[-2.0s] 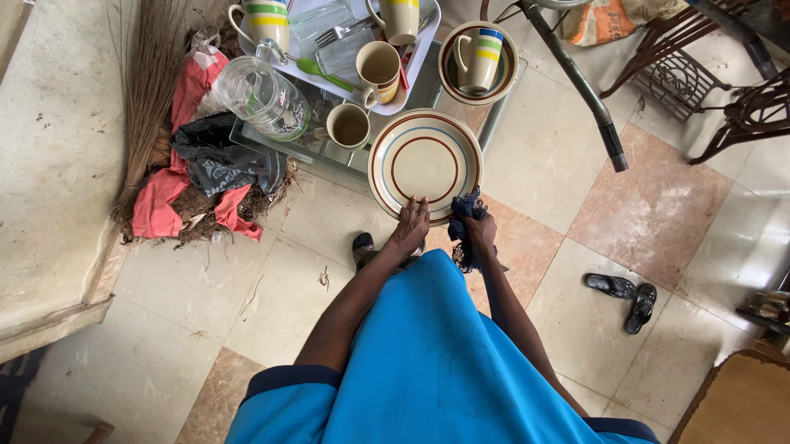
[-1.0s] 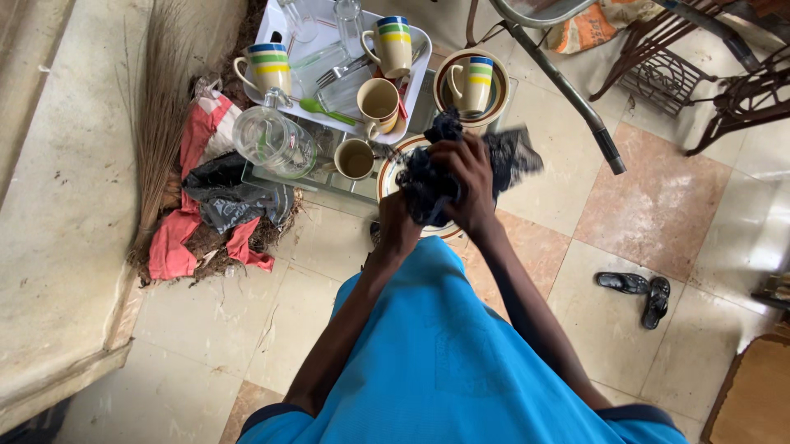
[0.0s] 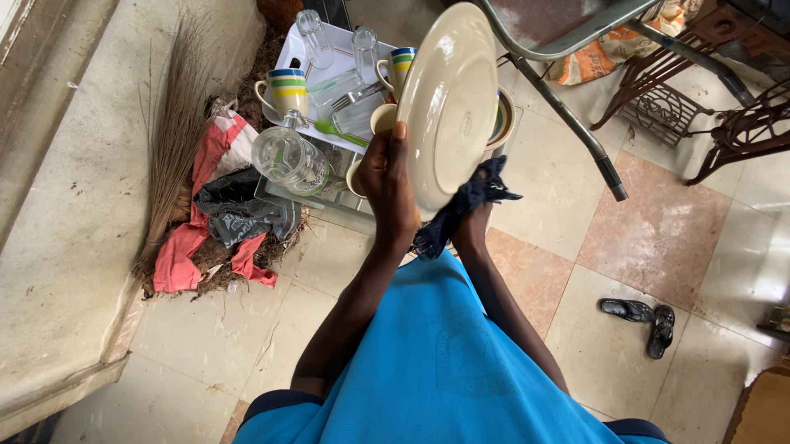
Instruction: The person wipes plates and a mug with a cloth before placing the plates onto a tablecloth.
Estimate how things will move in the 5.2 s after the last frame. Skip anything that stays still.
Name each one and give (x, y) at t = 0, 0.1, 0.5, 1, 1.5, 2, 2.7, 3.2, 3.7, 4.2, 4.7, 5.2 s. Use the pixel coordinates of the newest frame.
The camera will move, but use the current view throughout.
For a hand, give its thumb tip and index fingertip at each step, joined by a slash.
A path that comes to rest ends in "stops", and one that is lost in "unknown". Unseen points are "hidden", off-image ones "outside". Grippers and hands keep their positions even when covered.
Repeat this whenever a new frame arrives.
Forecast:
cream plate with brown and blue rings: (447, 109) (443, 104) (452, 91) (464, 138) (463, 124) (426, 142) (425, 123) (443, 150) (481, 190) (460, 201) (389, 265) (353, 402)
dark navy cloth: (464, 205) (452, 214) (440, 211) (507, 146) (453, 155) (458, 174) (456, 187) (489, 249) stops
left hand: (397, 129)/(413, 142) (401, 128)/(416, 134) (418, 130)/(428, 135) (416, 146)/(423, 171) (404, 137)/(413, 158) (382, 142)/(394, 158) (397, 147)/(406, 154) (454, 199)/(459, 181) (380, 150)/(372, 136) (360, 194)/(382, 179) (323, 320)/(325, 296) outside
right hand: (486, 175)/(474, 177) (473, 184)/(460, 182) (436, 206)/(436, 192) (510, 141)/(520, 117) (443, 173)/(455, 131) (458, 183)/(471, 151) (449, 196)/(474, 157) (478, 150)/(476, 148) (556, 227)/(538, 209) (556, 214)/(536, 206) (466, 213)/(446, 198) (384, 336)/(370, 322)

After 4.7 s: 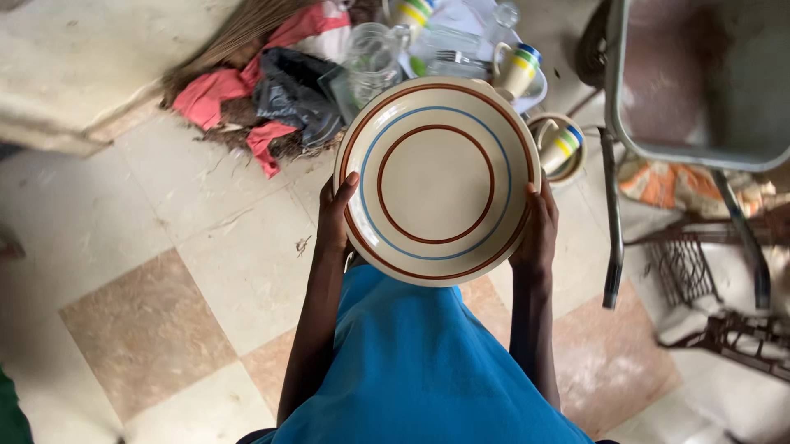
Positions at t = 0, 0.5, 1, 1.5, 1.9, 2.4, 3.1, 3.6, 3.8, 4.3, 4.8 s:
cream plate with brown and blue rings: (437, 181) (325, 250) (191, 349) outside outside outside outside outside outside outside outside
left hand: (353, 177)/(360, 169) (245, 281)/(260, 280) (105, 413)/(135, 392) outside outside outside outside outside outside outside outside
right hand: (532, 187)/(524, 167) (403, 215)/(395, 202) (252, 293)/(255, 275) outside outside outside outside outside outside outside outside

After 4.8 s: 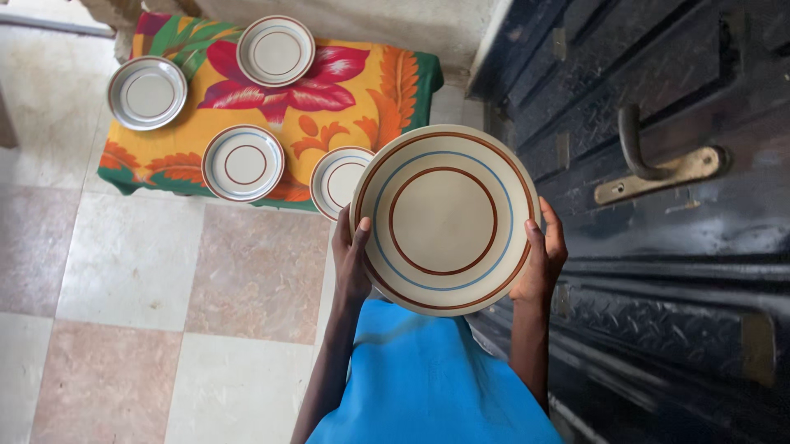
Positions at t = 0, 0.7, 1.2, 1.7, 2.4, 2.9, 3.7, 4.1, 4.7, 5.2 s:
cream plate with brown and blue rings: (446, 220) (454, 122) (468, 55) (466, 41) (434, 46) (427, 46) (422, 40) (432, 29) stops
left hand: (363, 219)/(365, 199) (387, 114)/(384, 110) (406, 45)/(404, 53) (420, 25)/(406, 38) (404, 47)/(394, 55) (398, 63)/(387, 56) (394, 55)/(379, 52) (402, 44)/(396, 46) outside (444, 54)/(424, 37)
right hand: (529, 222)/(539, 199) (527, 106)/(533, 98) (529, 39)/(534, 42) (512, 27)/(520, 25) (468, 31)/(471, 25) (460, 30)/(459, 19) (457, 28)/(458, 19) (458, 25)/(461, 17) outside (461, 28)/(430, 19)

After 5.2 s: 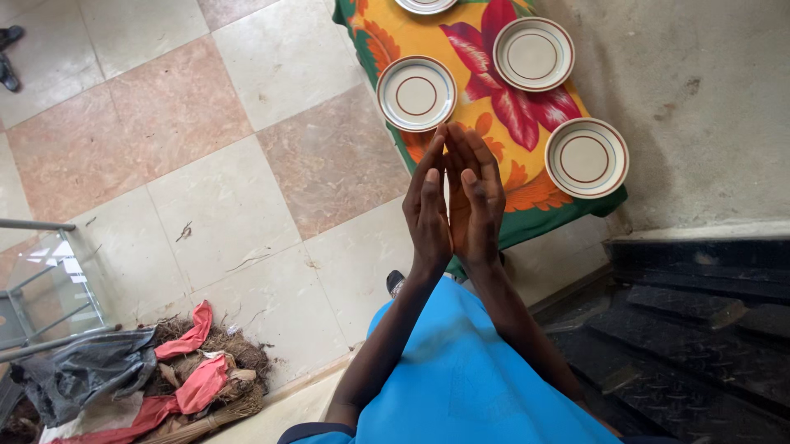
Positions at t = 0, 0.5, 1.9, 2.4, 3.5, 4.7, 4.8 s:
left hand: (426, 173)/(439, 137) (278, 172)/(294, 131) outside outside outside outside outside
right hand: (469, 172)/(471, 131) (321, 164)/(325, 118) (8, 7)/outside outside outside outside outside

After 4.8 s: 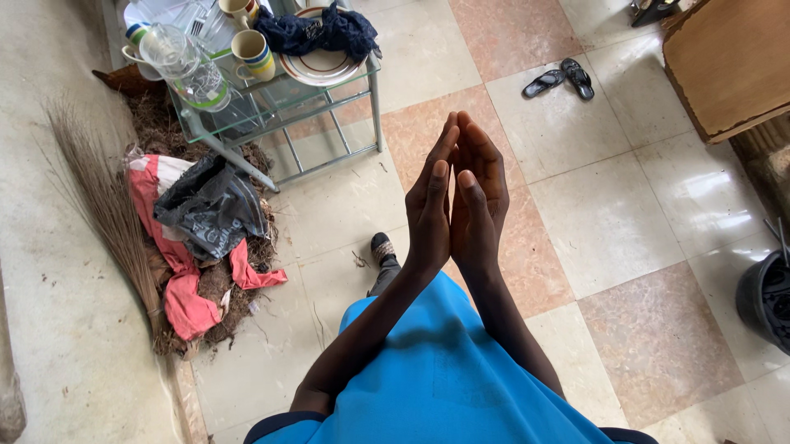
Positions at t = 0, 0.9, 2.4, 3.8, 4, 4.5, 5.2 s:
dark navy cloth: (318, 32) (318, 32) (318, 32) (318, 32) (318, 32) (318, 32) (375, 43)
cream mug with blue, green and yellow stripes: (253, 55) (253, 55) (253, 55) (296, 27) (299, 26) (311, 10) outside
left hand: (436, 165)/(453, 127) outside outside (299, 58)/(296, 75) (303, 67)/(300, 83) (302, 47)/(323, 53) (296, 17)/(319, 17)
right hand: (465, 175)/(471, 127) outside outside (309, 68)/(297, 33) (312, 65)/(304, 35) (321, 19)/(319, 15) (341, 53)/(346, 40)

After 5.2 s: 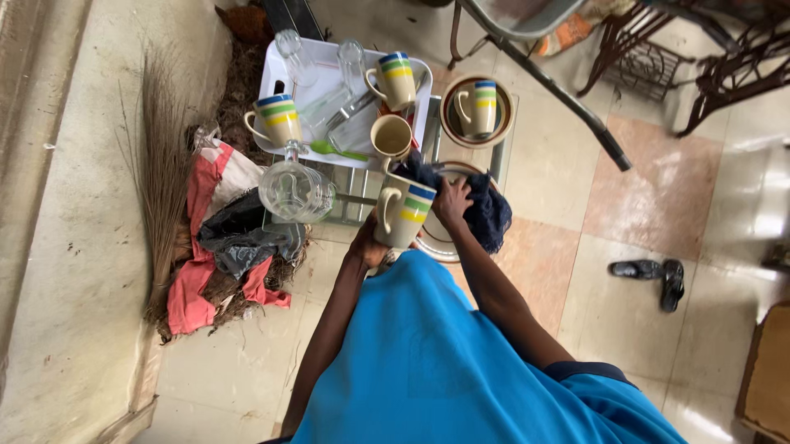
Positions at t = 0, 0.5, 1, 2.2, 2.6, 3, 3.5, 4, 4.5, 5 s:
dark navy cloth: (476, 201) (474, 223) (474, 250) (540, 282) (535, 292) (478, 301) (555, 299) (565, 309) (513, 333) (558, 312)
cream mug with blue, green and yellow stripes: (404, 211) (413, 238) (426, 255) (470, 251) (473, 269) (433, 226) (470, 262) (491, 262) (452, 230) (466, 273)
left hand: (376, 206)/(411, 204) (386, 231)/(420, 233) (402, 250)/(432, 247) (441, 243)/(467, 233) (420, 237)/(453, 222) (430, 240)/(457, 220) (436, 229)/(477, 223) (517, 323)/(490, 233) (453, 275)/(469, 230) (419, 297)/(471, 244)
right hand: (428, 191)/(443, 174) (480, 231)/(513, 218) (485, 260)/(500, 255) (521, 271)/(553, 253) (517, 262)/(548, 258) (447, 273)/(475, 264) (540, 278)/(558, 269) (536, 288)/(582, 274) (479, 303)/(533, 289) (518, 297)/(565, 264)

